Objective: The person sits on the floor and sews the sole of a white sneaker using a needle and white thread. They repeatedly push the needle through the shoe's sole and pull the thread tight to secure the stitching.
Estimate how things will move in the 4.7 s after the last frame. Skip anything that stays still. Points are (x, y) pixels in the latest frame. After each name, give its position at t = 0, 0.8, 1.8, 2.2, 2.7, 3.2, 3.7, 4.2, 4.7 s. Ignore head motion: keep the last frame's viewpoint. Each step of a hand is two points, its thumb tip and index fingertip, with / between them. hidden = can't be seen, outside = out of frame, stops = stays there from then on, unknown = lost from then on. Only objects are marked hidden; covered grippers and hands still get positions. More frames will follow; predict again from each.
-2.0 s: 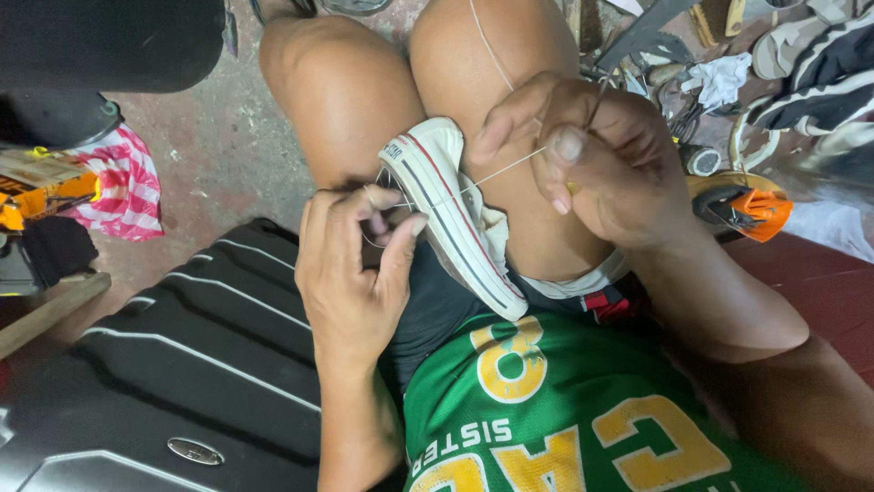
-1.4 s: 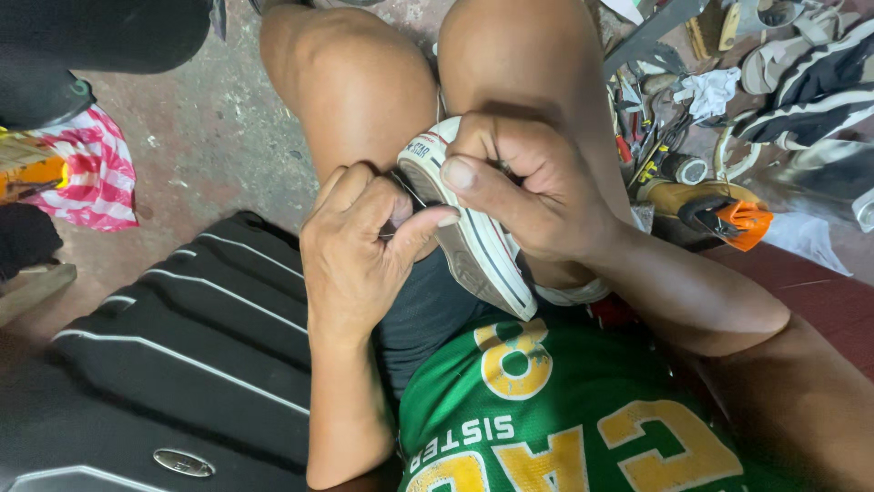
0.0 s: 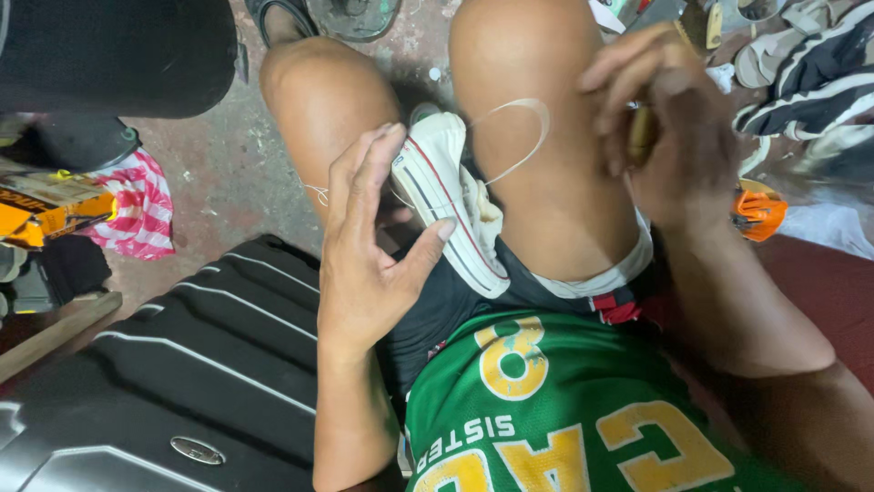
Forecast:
white sneaker: (451, 205) (446, 202) (431, 210) (434, 211) (430, 215) (456, 205) (448, 206) (456, 208) (455, 199)
wooden-handled sewing awl needle: (639, 130) hidden (506, 183) (504, 184) (504, 181) (527, 170) (520, 167) (533, 174) (527, 166)
white thread: (526, 137) (409, 199) (395, 198) (396, 200) (406, 206) (377, 195) (422, 198) (431, 204) (443, 200)
left hand: (445, 228)/(395, 131) (462, 237)/(420, 135) (432, 208)/(402, 132) (434, 211)/(408, 135) (429, 239)/(364, 153) (339, 223)/(317, 208) (404, 204)/(388, 200) (356, 242)/(345, 235) (435, 216)/(417, 203)
right hand: (665, 74)/(618, 116) (496, 229)/(459, 194) (480, 193)/(466, 184) (473, 187)/(461, 178) (468, 194)/(479, 187) (503, 185)/(505, 176) (486, 183)/(496, 179) (500, 187)/(497, 180) (499, 177)/(497, 176)

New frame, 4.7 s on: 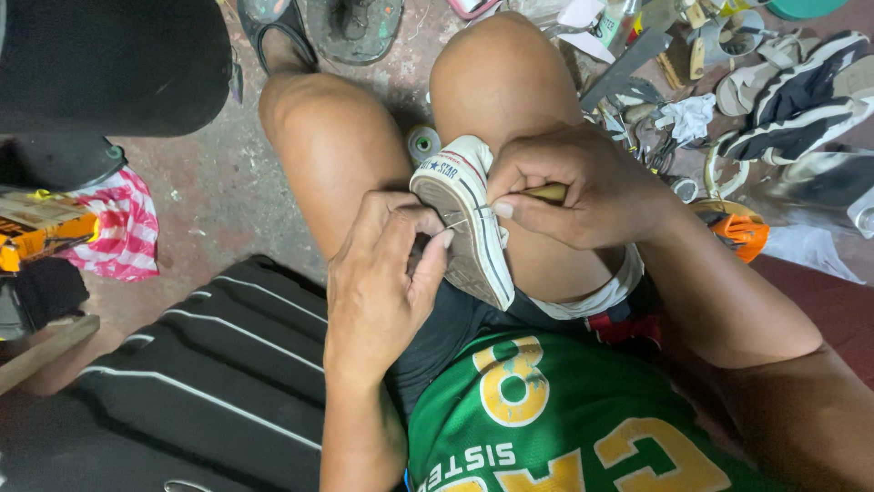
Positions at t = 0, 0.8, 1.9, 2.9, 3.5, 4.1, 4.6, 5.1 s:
white sneaker: (464, 223) (462, 220) (457, 221) (456, 221) (447, 224) (450, 220) (454, 215) (442, 214)
wooden-handled sewing awl needle: (535, 193) (536, 191) (514, 207) (511, 207) (541, 196) (569, 187) (517, 208) (463, 230)
white thread: (453, 224) (450, 224) (422, 228) (438, 219) (437, 218) (510, 198) (486, 234) (393, 203)
left hand: (445, 239)/(428, 227) (432, 238)/(413, 223) (389, 209)/(392, 210) (420, 220)/(421, 210) (420, 223)/(401, 199) (465, 227)/(406, 182) (434, 208)/(425, 191) (349, 222)/(332, 173)
right hand: (508, 202)/(506, 202) (502, 204)/(498, 197) (492, 215)/(486, 201) (486, 213)/(482, 196) (459, 227)/(501, 197) (554, 189)/(598, 181) (496, 272)/(509, 234) (463, 226)/(458, 205)

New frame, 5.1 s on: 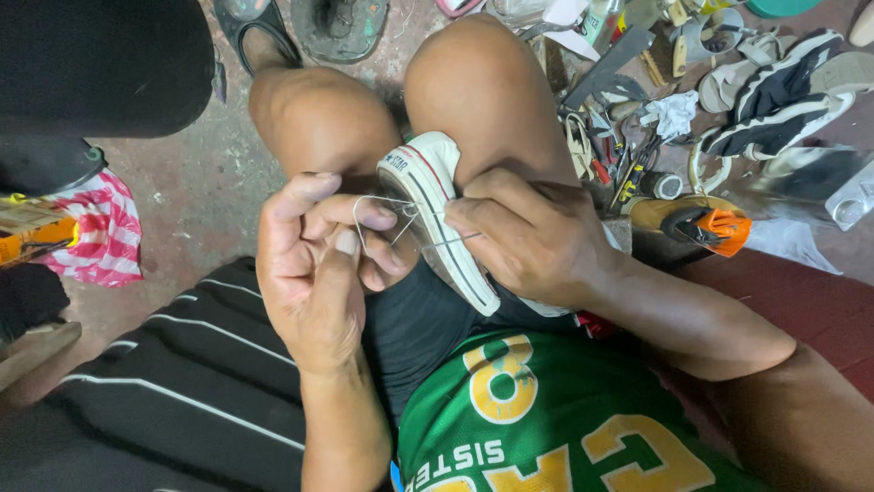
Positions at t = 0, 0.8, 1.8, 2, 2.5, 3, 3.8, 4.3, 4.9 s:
white sneaker: (440, 221) (440, 229) (471, 249) (486, 245) (433, 282) (445, 301) (472, 296) (456, 290) (439, 268)
wooden-handled sewing awl needle: (462, 238) (468, 241) (540, 234) hidden hidden hidden hidden (492, 239) (470, 210)
white thread: (389, 212) (380, 217) (499, 242) (540, 210) (517, 236) (489, 269) (456, 237) (467, 233) (435, 231)
left hand: (344, 232)/(324, 182) (331, 236)/(310, 190) (509, 255)/(463, 190) (541, 273)/(460, 198) (490, 314)/(388, 199) (433, 312)/(389, 265) (695, 355)/(717, 344) (619, 418)/(628, 410) (403, 259)/(386, 249)
right hand: (461, 234)/(456, 212) (472, 234)/(464, 206) (511, 262)/(499, 232) (475, 247)/(461, 216) (518, 211)/(496, 176) (501, 267)/(465, 219) (431, 280)/(418, 227) (451, 284)/(433, 242) (439, 259)/(421, 215)

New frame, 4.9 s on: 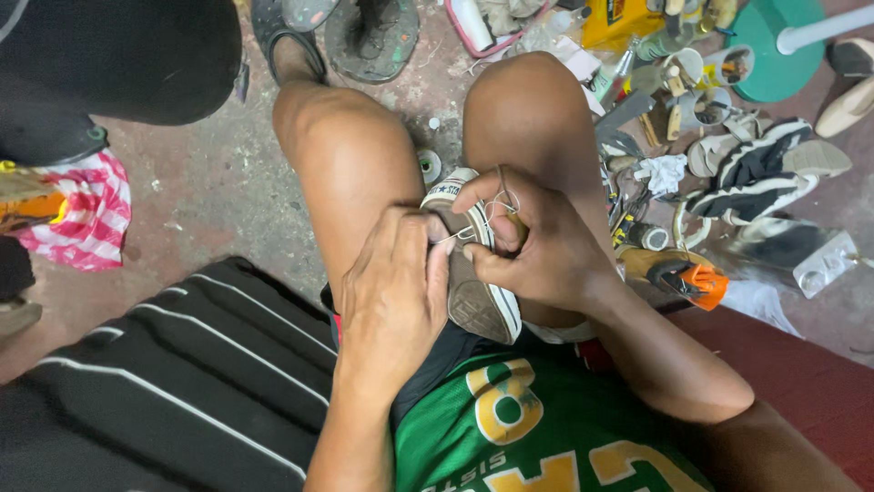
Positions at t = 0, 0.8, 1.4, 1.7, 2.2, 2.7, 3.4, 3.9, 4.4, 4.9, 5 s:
white sneaker: (472, 260) (476, 253) (488, 254) (484, 257) (496, 264) (484, 257) (498, 268) (500, 258) (508, 262) (500, 258) (497, 262)
wooden-handled sewing awl needle: (509, 208) (490, 199) (525, 233) (512, 236) (491, 241) (568, 249) (549, 170) (523, 214) (501, 253) (505, 243) (504, 243)
white thread: (478, 223) (457, 225) (464, 226) (502, 216) (438, 223) (493, 244) (490, 239) (532, 201) (569, 168) (566, 165) (558, 168)
left hand: (448, 244)/(434, 231) (416, 254)/(369, 278) (453, 252)/(421, 202) (455, 243)/(423, 263) (418, 210)/(403, 238) (453, 253)/(428, 232) (448, 249)/(407, 254) (501, 254)/(461, 175) (489, 271)/(472, 186) (483, 265)/(472, 185) (482, 262)/(472, 185)
right hand: (471, 252)/(464, 207) (448, 249)/(451, 203) (481, 274)/(505, 140) (543, 227)/(509, 183) (499, 236)/(491, 214) (546, 267)/(537, 257) (520, 188)/(528, 209) (568, 194)/(564, 206) (546, 268)/(511, 243) (552, 271)/(515, 235) (555, 275)/(514, 234)

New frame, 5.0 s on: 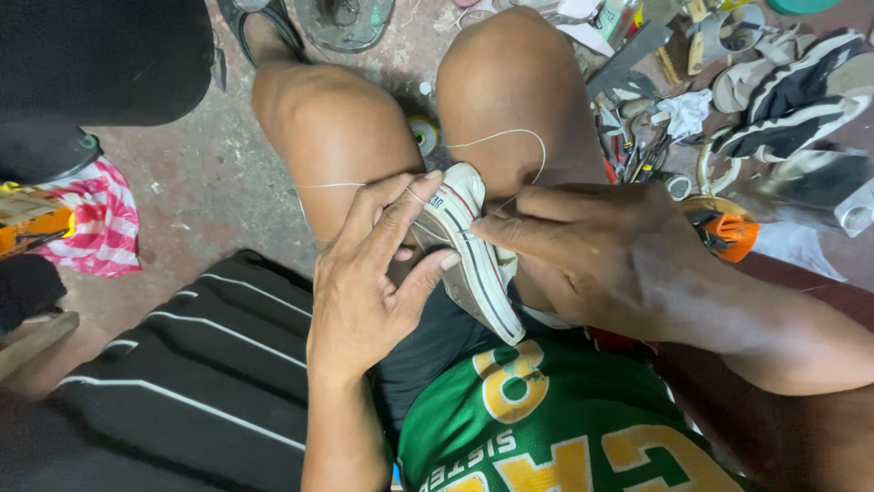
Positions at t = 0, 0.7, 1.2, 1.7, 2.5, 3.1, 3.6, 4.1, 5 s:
white sneaker: (470, 253) (463, 261) (466, 259) (458, 263) (459, 259) (468, 252) (460, 250) (472, 253) (490, 255)
wooden-handled sewing awl needle: (475, 232) (521, 219) (502, 206) (525, 209) (514, 204) (476, 212) hidden hidden (565, 204)
white thread: (526, 144) (414, 222) (415, 222) (373, 239) (417, 237) (435, 232) (438, 228) (429, 231) (493, 209)
left hand: (455, 254)/(432, 173) (459, 250)/(435, 170) (447, 246)/(424, 176) (249, 248)/(238, 258) (379, 226)/(393, 223) (418, 232)/(406, 220) (421, 233)/(404, 210) (485, 239)/(414, 198) (499, 232)/(479, 198)
right hand: (534, 260)/(483, 222) (494, 225)/(482, 217) (473, 227)/(490, 219) (495, 221)/(488, 215) (486, 218)/(472, 205) (496, 220)/(495, 211) (466, 229)/(515, 205) (485, 223)/(516, 196) (521, 228)/(597, 203)

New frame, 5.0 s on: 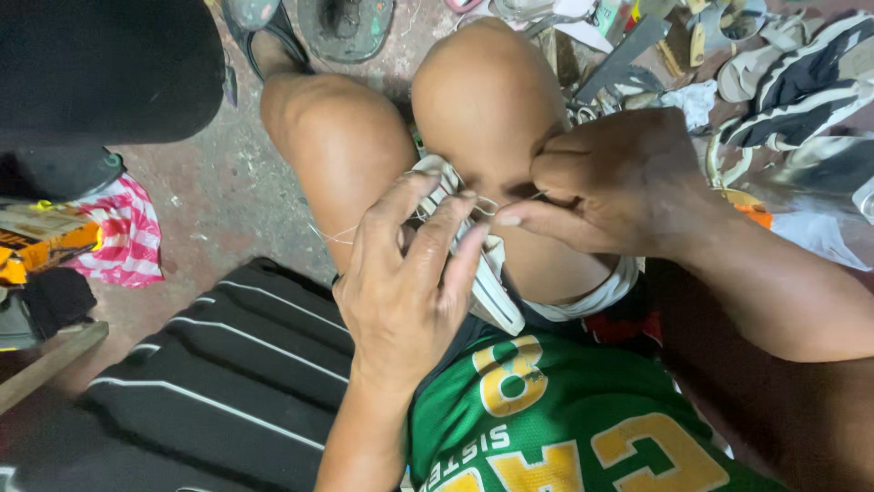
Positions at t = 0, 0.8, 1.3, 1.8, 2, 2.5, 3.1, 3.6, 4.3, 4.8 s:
white sneaker: (471, 246) (464, 235) (464, 225) (466, 229) (471, 233) (470, 236) (454, 229) (452, 243) (429, 231) (435, 232)
wooden-handled sewing awl needle: (546, 197) (522, 211) (524, 199) (528, 169) (522, 182) (491, 196) (484, 221) (498, 221) (494, 202) (491, 189)
white thread: (475, 202) (472, 225) (462, 196) (454, 190) (461, 187) (449, 192) (406, 216) (332, 206) (456, 87) (451, 192)
left hand: (481, 225)/(456, 190) (465, 252)/(449, 196) (440, 212)/(430, 178) (458, 203)/(440, 182) (462, 200)/(447, 183) (433, 187)/(424, 177) (377, 211)/(372, 175) (465, 230)/(429, 115) (463, 232)/(371, 99) (406, 240)/(374, 189)
right hand: (505, 221)/(577, 194) (484, 228)/(542, 210) (487, 202)/(527, 208) (484, 206)/(478, 176) (471, 192)/(471, 177) (456, 216)/(462, 193) (482, 217)/(478, 209) (457, 228)/(462, 210) (585, 164)/(561, 141) (470, 225)/(442, 172)

